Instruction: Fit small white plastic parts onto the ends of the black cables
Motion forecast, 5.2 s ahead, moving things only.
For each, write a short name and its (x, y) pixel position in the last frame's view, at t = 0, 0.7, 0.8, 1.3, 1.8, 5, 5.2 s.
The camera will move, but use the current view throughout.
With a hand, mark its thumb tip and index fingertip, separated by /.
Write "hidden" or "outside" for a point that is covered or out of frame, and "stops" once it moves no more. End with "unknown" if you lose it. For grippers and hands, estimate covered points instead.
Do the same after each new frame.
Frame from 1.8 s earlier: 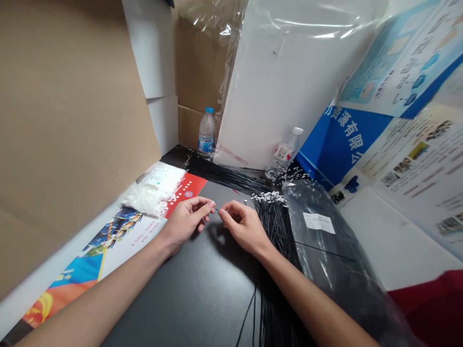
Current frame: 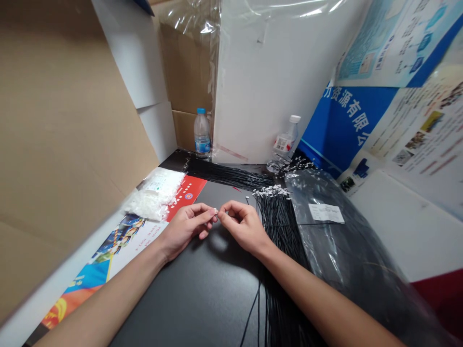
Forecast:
right hand: (219, 214)/(219, 220) (219, 215)/(220, 221) (219, 214)/(221, 221) (220, 216)/(222, 223) (219, 215)/(218, 221) (277, 241)/(272, 237) (250, 223)/(245, 221)

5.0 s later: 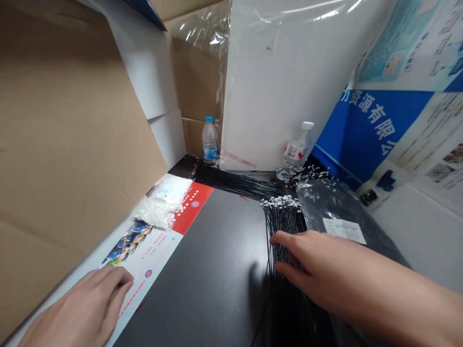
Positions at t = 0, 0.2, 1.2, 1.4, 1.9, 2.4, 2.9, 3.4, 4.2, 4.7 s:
thin black cable: hidden hidden hidden (243, 177) (236, 150) (397, 112) (303, 234) (301, 232) (300, 245) (300, 245)
small white plastic connector: hidden (183, 267) hidden hidden hidden hidden (220, 219) (218, 217) (221, 217) (222, 217)
right hand: (284, 262)/(278, 257) (255, 240)/(250, 235) (205, 176)/(204, 176) (207, 175)/(206, 175) (200, 123)/(198, 124) (313, 121)/(282, 129) (257, 230)/(249, 230) (236, 227)/(235, 224) (224, 215)/(223, 220) (223, 217)/(224, 222)

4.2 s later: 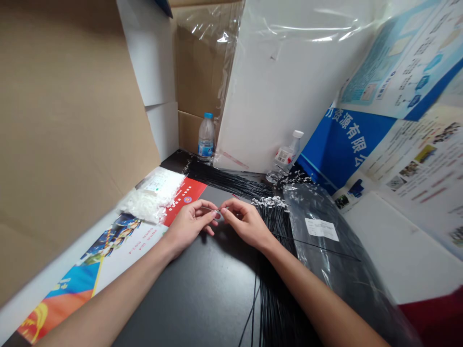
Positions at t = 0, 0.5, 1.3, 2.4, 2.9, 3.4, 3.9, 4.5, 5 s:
thin black cable: (291, 239) (291, 239) (289, 237) (290, 240) (290, 239) (291, 233) (289, 229) (292, 226) (293, 223)

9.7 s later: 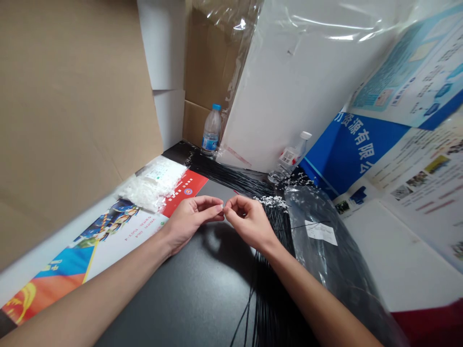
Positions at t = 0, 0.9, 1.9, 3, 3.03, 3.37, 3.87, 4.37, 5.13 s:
thin black cable: (295, 227) (294, 227) (292, 225) (294, 226) (294, 226) (300, 231) (302, 230) (243, 252) (266, 260)
small white plastic connector: (223, 206) (222, 210) (222, 208) (222, 209) (222, 209) (221, 208) (223, 210) (213, 198) hidden
left hand: (225, 208)/(223, 205) (226, 210)/(224, 208) (226, 206)/(222, 204) (225, 210)/(222, 209) (225, 211)/(221, 209) (222, 205)/(219, 203) (228, 210)/(223, 207) (221, 194)/(210, 195) (264, 216)/(271, 215)
right hand: (226, 211)/(225, 214) (224, 210)/(225, 214) (224, 210)/(226, 213) (221, 212)/(222, 217) (221, 212)/(222, 217) (223, 209)/(223, 213) (224, 213)/(223, 218) (260, 275)/(238, 253) unknown

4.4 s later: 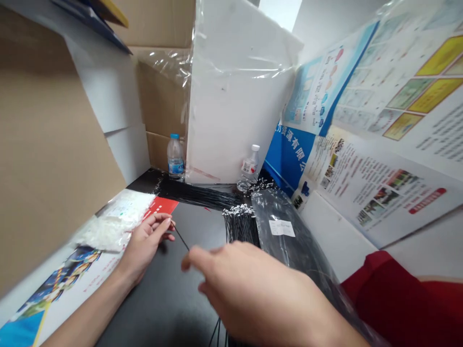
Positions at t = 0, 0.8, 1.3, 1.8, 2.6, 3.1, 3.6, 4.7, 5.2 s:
thin black cable: (199, 267) (231, 267) hidden hidden hidden hidden hidden hidden hidden
thin black cable: hidden hidden hidden hidden hidden hidden hidden (207, 184) (220, 164)
left hand: (177, 218)/(172, 219) (226, 226)/(233, 224) (139, 221)/(144, 218) (134, 221)/(141, 228) (152, 220)/(157, 225) (158, 224)/(168, 223) (166, 227)/(173, 228) (168, 224)/(176, 224) (165, 217)/(168, 218)

